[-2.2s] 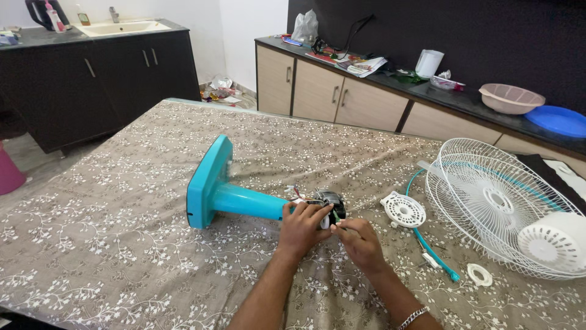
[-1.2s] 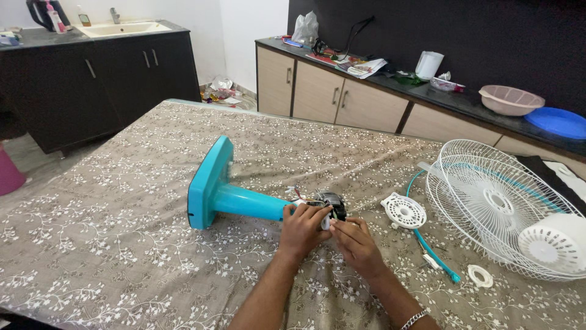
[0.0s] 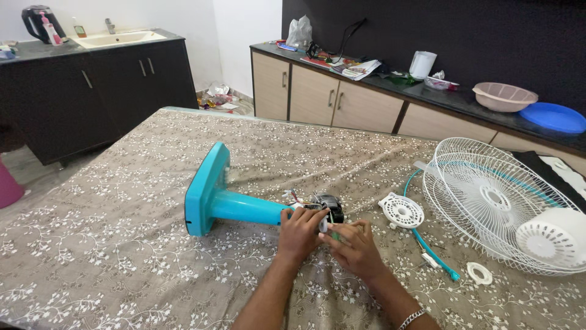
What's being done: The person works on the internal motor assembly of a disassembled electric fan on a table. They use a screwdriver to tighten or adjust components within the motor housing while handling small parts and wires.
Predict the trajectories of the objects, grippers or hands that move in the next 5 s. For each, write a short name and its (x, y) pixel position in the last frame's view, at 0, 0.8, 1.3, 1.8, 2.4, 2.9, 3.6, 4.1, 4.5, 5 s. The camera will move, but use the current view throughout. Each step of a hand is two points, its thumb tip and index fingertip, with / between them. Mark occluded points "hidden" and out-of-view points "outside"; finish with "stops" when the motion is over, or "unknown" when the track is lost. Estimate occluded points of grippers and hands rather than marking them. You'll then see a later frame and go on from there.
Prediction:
green-handled screwdriver: (334, 232) (338, 221) (333, 220) (333, 218) (337, 227) (335, 222) (334, 219) (335, 219) (333, 219) (338, 222)
right hand: (330, 244)/(327, 235) (341, 237)/(334, 227) (336, 241)/(334, 226) (336, 239)/(331, 229) (330, 241)/(326, 234) (334, 240)/(334, 236) (337, 238)/(332, 232) (337, 236)/(334, 230) (340, 238)/(335, 227) (338, 235)/(336, 224)

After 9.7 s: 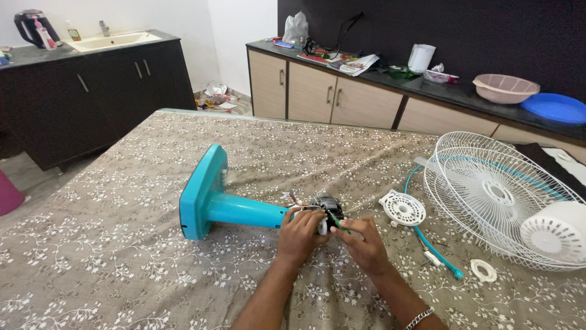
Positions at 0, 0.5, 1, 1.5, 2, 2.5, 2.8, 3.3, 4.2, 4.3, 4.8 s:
green-handled screwdriver: (340, 225) (334, 222) (341, 232) (338, 229) (333, 221) (332, 220) (337, 220) (331, 234) (363, 227) (362, 228) (365, 234)
left hand: (326, 234)/(324, 215) (330, 236)/(323, 215) (330, 237)/(323, 215) (327, 234)/(323, 216) (328, 237)/(324, 215) (326, 237)/(324, 217) (323, 239)/(323, 220) (326, 233)/(321, 218) (283, 211)/(284, 216) (249, 216)/(248, 221) (273, 212)/(276, 211)
right hand: (343, 236)/(335, 230) (333, 240)/(330, 231) (341, 239)/(335, 234) (342, 238)/(334, 232) (337, 237)/(332, 231) (342, 235)/(335, 228) (347, 231)/(347, 226) (329, 235)/(334, 229) (361, 229)/(362, 216) (357, 227)/(359, 217) (321, 214)/(335, 187)

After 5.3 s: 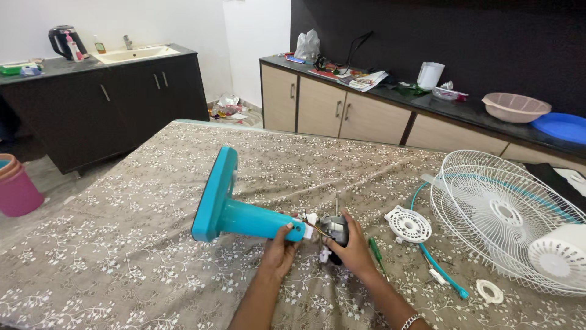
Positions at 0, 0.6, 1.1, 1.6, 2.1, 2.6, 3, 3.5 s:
teal fan base with stand: (236, 214) (250, 213) (250, 221) (255, 219) stops
black and silver fan motor: (334, 237) (352, 235) (351, 239) (355, 240) stops
left hand: (289, 227)/(284, 215) (302, 230)/(299, 220) (302, 229)/(302, 225) (302, 231)/(306, 231) (305, 233)/(307, 232) stops
right hand: (324, 241)/(343, 210) (348, 246)/(354, 210) (344, 248)/(356, 215) (350, 249)/(360, 215) (350, 249)/(360, 217) stops

